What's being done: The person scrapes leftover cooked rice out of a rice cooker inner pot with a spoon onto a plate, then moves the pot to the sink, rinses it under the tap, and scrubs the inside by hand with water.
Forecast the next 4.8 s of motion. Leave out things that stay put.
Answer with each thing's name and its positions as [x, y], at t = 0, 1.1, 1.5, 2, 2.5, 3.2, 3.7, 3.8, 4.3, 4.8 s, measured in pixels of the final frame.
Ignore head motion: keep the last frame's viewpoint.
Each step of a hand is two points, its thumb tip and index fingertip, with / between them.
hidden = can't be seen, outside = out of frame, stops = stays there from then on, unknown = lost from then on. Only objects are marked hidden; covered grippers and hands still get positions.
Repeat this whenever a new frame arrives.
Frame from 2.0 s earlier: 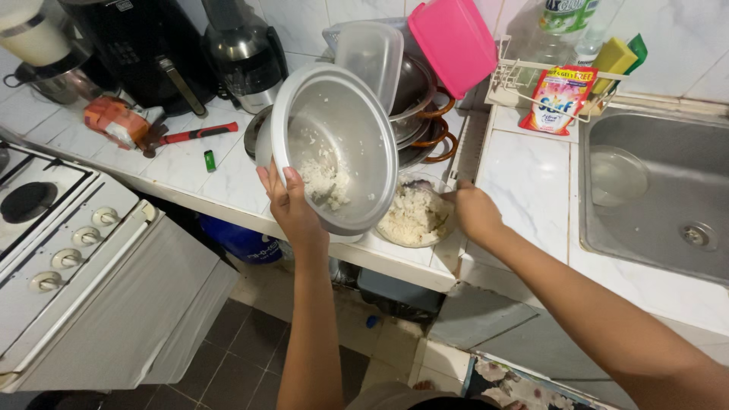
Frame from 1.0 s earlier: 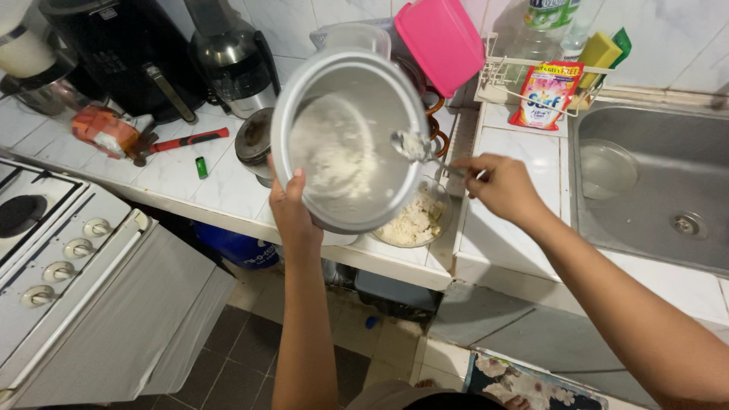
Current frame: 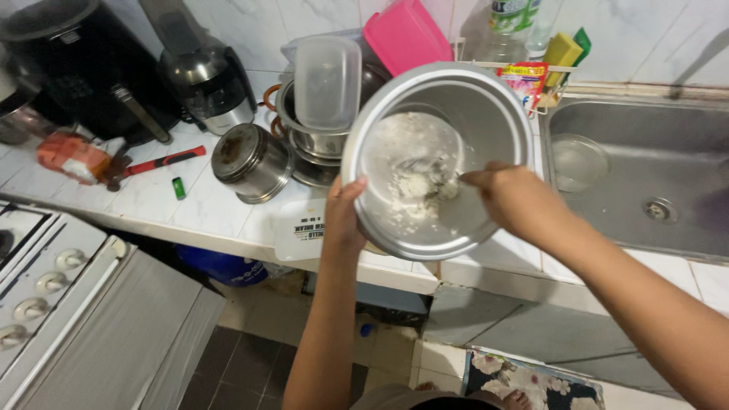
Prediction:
silver rice cooker inner pot: [437, 161] [549, 184] [553, 187] [566, 196] [573, 198] [574, 192] [572, 185] [569, 182] [564, 179] [564, 182]
metal spoon: [442, 172] [559, 183] [555, 196] [547, 208] [543, 196] [551, 213] [580, 185] [575, 185] [568, 185] [564, 191]
left hand: [364, 186]/[366, 170] [473, 174]/[488, 140] [474, 172]/[493, 142] [490, 178]/[513, 144] [502, 181]/[529, 150] [501, 169]/[525, 135] [502, 159]/[530, 126] [498, 156]/[528, 122] [491, 155]/[517, 126] [490, 157]/[516, 131]
right hand: [485, 189]/[459, 177] [603, 230]/[572, 193] [592, 242]/[568, 201] [581, 238]/[554, 211] [573, 229]/[548, 197] [584, 239]/[559, 217] [616, 226]/[595, 192] [604, 224]/[589, 190] [598, 228]/[582, 195] [597, 221]/[576, 197]

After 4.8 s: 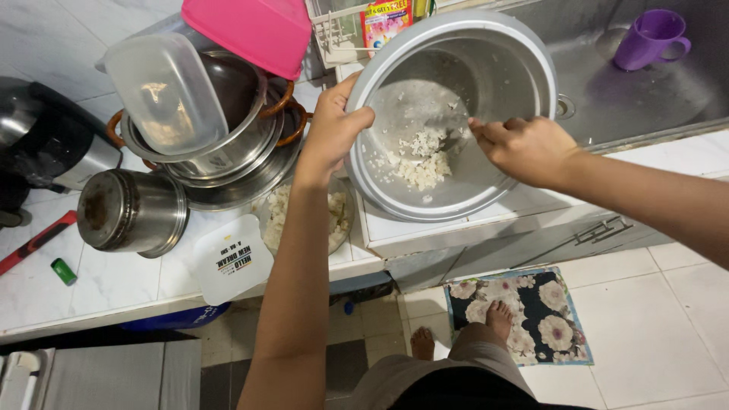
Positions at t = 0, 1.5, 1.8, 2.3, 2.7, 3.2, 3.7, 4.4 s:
silver rice cooker inner pot: [451, 116] [447, 107] [463, 120] [466, 122] [432, 110] [437, 113] [440, 112] [450, 121]
metal spoon: [458, 122] [454, 126] [446, 151] [455, 99] [410, 152] [379, 123] [421, 92] [437, 178]
left hand: [369, 115]/[385, 75] [370, 105]/[376, 64] [385, 117]/[397, 70] [408, 100]/[407, 62] [345, 86]/[357, 76] [357, 93]/[366, 83] [358, 89]/[371, 81] [384, 101]/[381, 79]
right hand: [497, 143]/[471, 124] [487, 148]/[466, 126] [476, 162]/[458, 145] [495, 129]/[463, 103] [432, 156]/[413, 151] [399, 153]/[408, 143] [438, 123]/[427, 108] [462, 195]/[445, 178]

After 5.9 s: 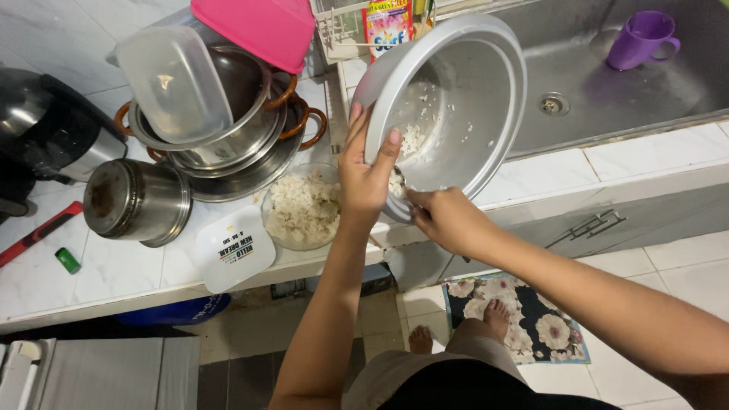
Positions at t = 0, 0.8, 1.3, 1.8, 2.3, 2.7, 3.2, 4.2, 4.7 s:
silver rice cooker inner pot: [440, 117] [329, 105] [154, 165] [147, 180] [169, 167] [263, 127] [425, 120] [511, 119] [506, 122]
metal spoon: [407, 192] [356, 161] [314, 165] [315, 169] [350, 162] [418, 110] [469, 137] [498, 127] [462, 150]
left hand: [395, 133]/[388, 110] [269, 145]/[265, 122] [154, 244]/[101, 210] [149, 253]/[93, 222] [165, 237]/[123, 201] [235, 195]/[203, 148] [353, 156]/[347, 109] [499, 58]/[520, 40] [488, 65]/[497, 52]
right hand: [414, 210]/[404, 192] [382, 173]/[359, 161] [334, 177]/[313, 161] [339, 184]/[321, 171] [361, 174]/[353, 168] [430, 132]/[421, 111] [491, 172]/[476, 145] [527, 162]/[507, 139] [501, 183]/[472, 153]

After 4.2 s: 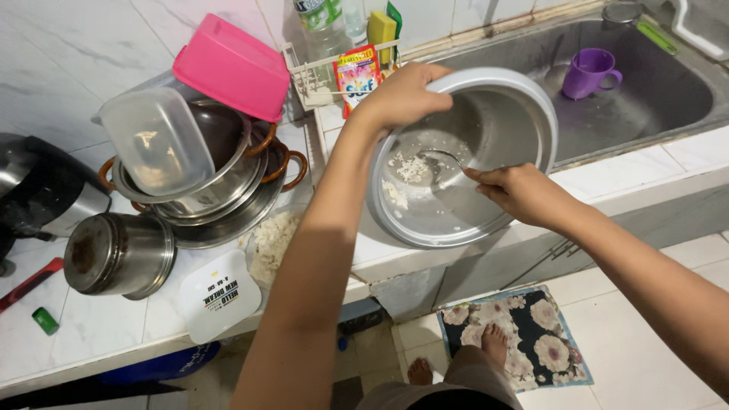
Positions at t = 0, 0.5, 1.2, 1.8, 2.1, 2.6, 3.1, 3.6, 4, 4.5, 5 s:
metal spoon: [456, 163] [427, 185] [458, 169] [455, 172] [461, 181] [452, 172] [445, 179] [448, 186] [465, 166] [460, 172] [457, 177]
left hand: [443, 105]/[461, 88] [435, 112]/[442, 100] [465, 108]/[482, 99] [462, 97]/[479, 85] [463, 97]/[478, 91] [469, 97]/[485, 87] [466, 98]/[483, 89] [467, 97]/[482, 87] [465, 99]/[475, 94] [468, 96]/[482, 91] [469, 94]/[482, 92]
right hand: [485, 193]/[466, 173] [467, 213]/[437, 187] [481, 199]/[466, 177] [494, 204]/[463, 177] [490, 202]/[469, 186] [478, 199]/[458, 178] [482, 204]/[453, 179] [495, 212]/[457, 189] [495, 198]/[476, 173] [495, 203]/[469, 177] [497, 212]/[470, 182]

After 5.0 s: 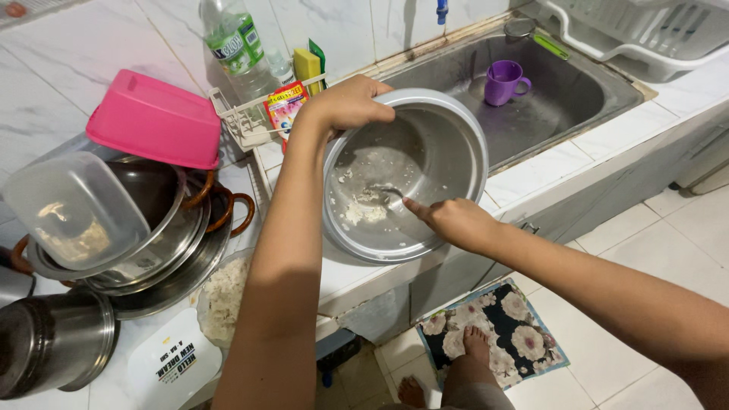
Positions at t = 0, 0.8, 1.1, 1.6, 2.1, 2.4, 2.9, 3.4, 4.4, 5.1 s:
metal spoon: [396, 194] [380, 198] [374, 176] [383, 199] [407, 177] [402, 176] [389, 181] [386, 185] [382, 190] [384, 199]
right hand: [438, 219]/[409, 196] [401, 209]/[386, 201] [409, 196]/[388, 183] [414, 214]/[393, 202] [443, 185]/[419, 183] [451, 182]/[409, 184] [420, 194]/[402, 188] [422, 199]/[421, 200] [417, 214]/[415, 214] [418, 213]/[415, 212]

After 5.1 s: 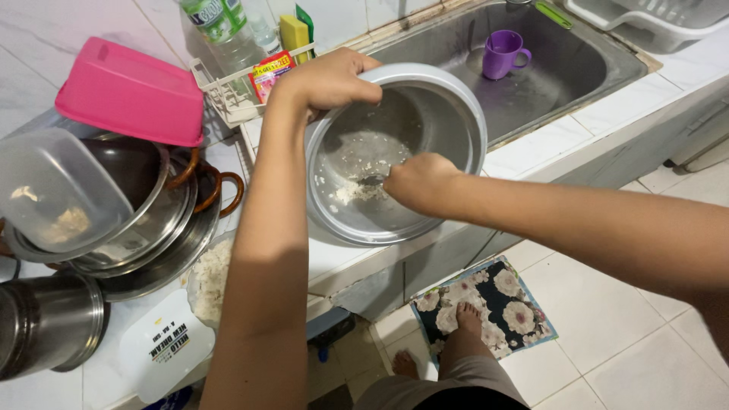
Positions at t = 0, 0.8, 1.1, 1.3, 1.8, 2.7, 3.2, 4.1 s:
metal spoon: [378, 178] [400, 178] [385, 173] [375, 176] [395, 184] [376, 200] [360, 209] [425, 169]
left hand: [373, 99]/[386, 96] [380, 99]/[396, 90] [380, 102]/[397, 96] [379, 102]/[397, 94] [381, 105]/[394, 96] [400, 97]/[398, 96] stops
right hand: [414, 192]/[411, 191] [434, 189]/[407, 175] [412, 178]/[394, 175] [412, 180]/[382, 182] [415, 196]/[401, 191] [410, 222]/[390, 199] [406, 230]/[379, 206] [452, 192]/[428, 173]

